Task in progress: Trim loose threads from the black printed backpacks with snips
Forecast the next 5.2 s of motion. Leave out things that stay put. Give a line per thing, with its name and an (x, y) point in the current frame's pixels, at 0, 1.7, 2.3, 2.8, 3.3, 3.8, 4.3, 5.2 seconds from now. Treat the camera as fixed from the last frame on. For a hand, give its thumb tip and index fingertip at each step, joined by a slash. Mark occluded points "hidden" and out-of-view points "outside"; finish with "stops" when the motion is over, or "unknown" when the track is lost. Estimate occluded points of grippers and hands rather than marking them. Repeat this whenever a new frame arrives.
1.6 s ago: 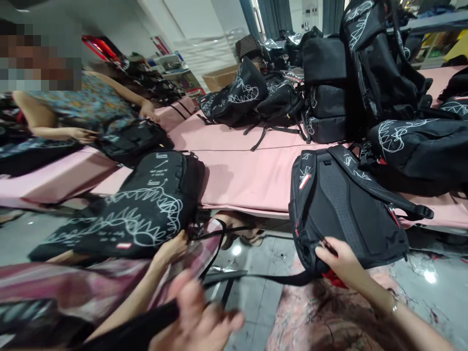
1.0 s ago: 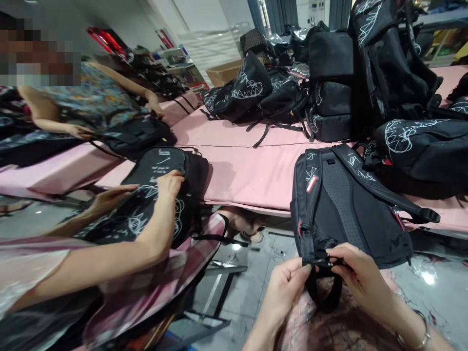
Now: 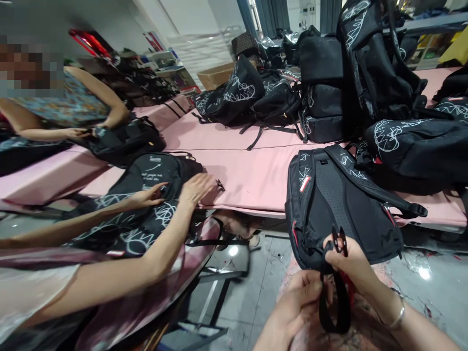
black printed backpack: (338, 210) (332, 207) (313, 203) stops
red thread snips: (342, 253) (422, 216) (378, 246) (359, 252) (357, 249) (357, 248) (361, 227) (360, 226)
right hand: (322, 253)/(326, 251) (405, 203)/(402, 197) (364, 246)/(361, 230) (340, 251)/(348, 242) (338, 248)/(346, 240) (337, 247)/(345, 238) (359, 226)/(359, 227) (355, 228)/(356, 228)

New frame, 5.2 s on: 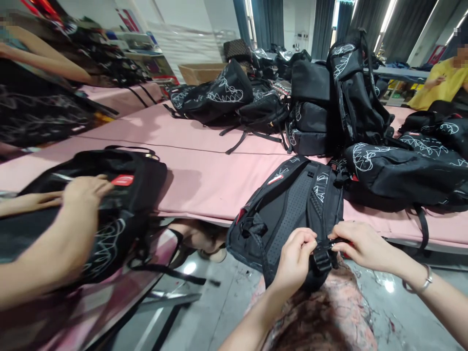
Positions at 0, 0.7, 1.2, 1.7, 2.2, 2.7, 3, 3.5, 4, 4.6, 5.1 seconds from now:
red thread snips: (338, 243) (335, 269) (325, 283) (334, 245) (335, 246) (332, 250) (332, 250) (331, 250) (334, 250) (340, 257) (334, 267)
left hand: (311, 241)/(314, 251) (301, 224)/(305, 243) (312, 230)/(301, 239) (313, 233)/(301, 243) (314, 234)/(301, 243) (315, 234)/(301, 246) (316, 234)/(302, 246) (317, 234)/(303, 246) (317, 235)/(304, 244) (314, 232)/(302, 243) (301, 224)/(298, 227)
right hand: (333, 244)/(334, 245) (323, 266)/(323, 270) (327, 279)/(319, 271) (337, 248)/(333, 243) (338, 248)/(334, 245) (335, 252)/(331, 248) (334, 253)/(332, 248) (333, 253)/(329, 249) (338, 252)/(333, 249) (334, 250)/(331, 245) (324, 252)/(321, 251)

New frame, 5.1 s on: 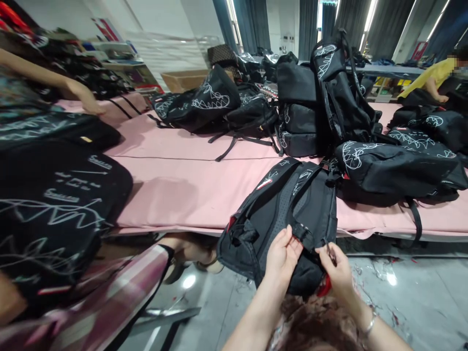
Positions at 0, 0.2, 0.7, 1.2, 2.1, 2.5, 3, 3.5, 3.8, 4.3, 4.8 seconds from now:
red thread snips: (328, 268) (329, 271) (319, 260) (325, 269) (337, 266) (335, 264) (339, 260) (335, 262) (333, 260) (332, 264) (334, 268)
left hand: (293, 227)/(290, 230) (294, 227)/(293, 232) (299, 256)/(296, 251) (299, 246)/(296, 260) (311, 258)/(310, 263) (313, 260)/(313, 265) (311, 257)/(308, 265) (310, 256)/(309, 265) (310, 257)/(310, 265) (311, 255)/(306, 264) (311, 257)/(306, 267)
right hand: (318, 254)/(315, 253) (312, 253)/(310, 243) (305, 257)/(305, 255) (313, 261)/(315, 263) (334, 267)/(327, 261) (331, 263)/(325, 261) (335, 259)/(330, 255) (335, 263)/(329, 255) (337, 259)/(329, 252) (322, 262)/(321, 259) (324, 264)/(324, 261)

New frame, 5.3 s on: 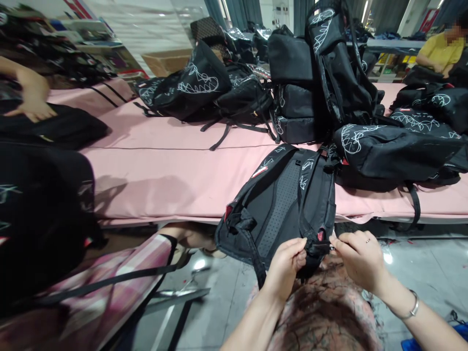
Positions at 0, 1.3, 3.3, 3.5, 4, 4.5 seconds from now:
red thread snips: (335, 248) (321, 252) (326, 253) (327, 263) (313, 275) (311, 276)
left hand: (310, 240)/(304, 250) (298, 243)/(299, 250) (173, 338)/(182, 289) (267, 292)/(261, 244) (279, 300)/(279, 251) (282, 301)/(281, 253)
right hand: (337, 246)/(329, 241) (310, 249)/(318, 253) (312, 248)/(318, 243) (323, 263)/(319, 246) (309, 278)/(300, 273) (305, 278)/(299, 273)

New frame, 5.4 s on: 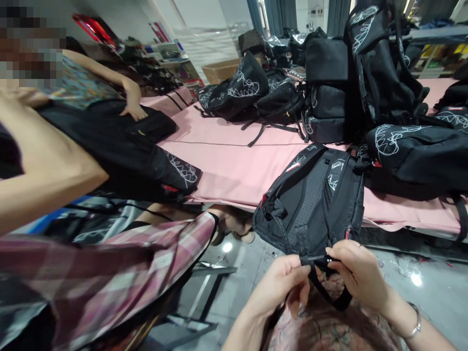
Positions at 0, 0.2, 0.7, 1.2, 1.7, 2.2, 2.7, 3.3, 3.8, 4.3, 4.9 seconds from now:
black printed backpack: (314, 202) (313, 201) (314, 202) (314, 200) (309, 207) (300, 191) (296, 143) (302, 139) (313, 121) (324, 111) (316, 135)
red thread snips: (333, 258) (331, 260) (333, 259) (333, 258) (367, 217) (353, 195) (355, 186) (373, 181) (361, 163) (355, 149) (363, 150)
left hand: (313, 265)/(308, 283) (317, 270)/(309, 285) (318, 274)/(309, 287) (320, 272)/(309, 290) (259, 185)/(263, 182) unknown
right hand: (333, 261)/(325, 256) (332, 262)/(323, 258) (332, 261)/(326, 260) (331, 260)/(326, 262) (360, 213)/(360, 215) (347, 188)/(342, 185) (346, 192)/(353, 170) (360, 170)/(358, 171) (352, 163)/(351, 150) (353, 147)/(343, 152) (367, 120)/(352, 121)

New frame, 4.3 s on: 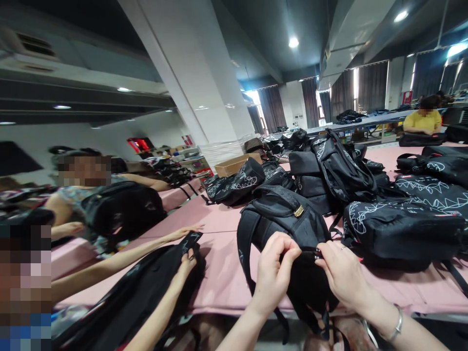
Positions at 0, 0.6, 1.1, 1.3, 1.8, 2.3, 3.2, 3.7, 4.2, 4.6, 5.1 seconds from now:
black printed backpack: (291, 246) (293, 251) (292, 251) (293, 251) (290, 250) (291, 249) (287, 247) (288, 240) (295, 249) (280, 262) (276, 266)
red thread snips: (323, 255) (331, 252) (331, 254) (331, 253) (328, 245) (331, 254) (329, 220) (318, 224) (316, 201) (304, 228) (298, 233)
left hand: (296, 246)/(295, 259) (306, 231)/(310, 229) (294, 204)/(296, 210) (301, 215)/(309, 216) (300, 209)/(297, 214) (263, 197)/(269, 209) (334, 279)/(339, 254) (283, 229)/(277, 213) (281, 223)/(276, 209) (271, 244)/(274, 231) (259, 238)/(264, 241)
right hand: (320, 257)/(316, 257) (326, 230)/(321, 226) (319, 233)/(320, 236) (320, 231)/(321, 234) (315, 232)/(318, 233) (326, 239)/(324, 239) (319, 214)/(322, 207) (308, 215)/(311, 212) (303, 202)/(310, 191) (293, 233)/(292, 220) (286, 238)/(284, 225)

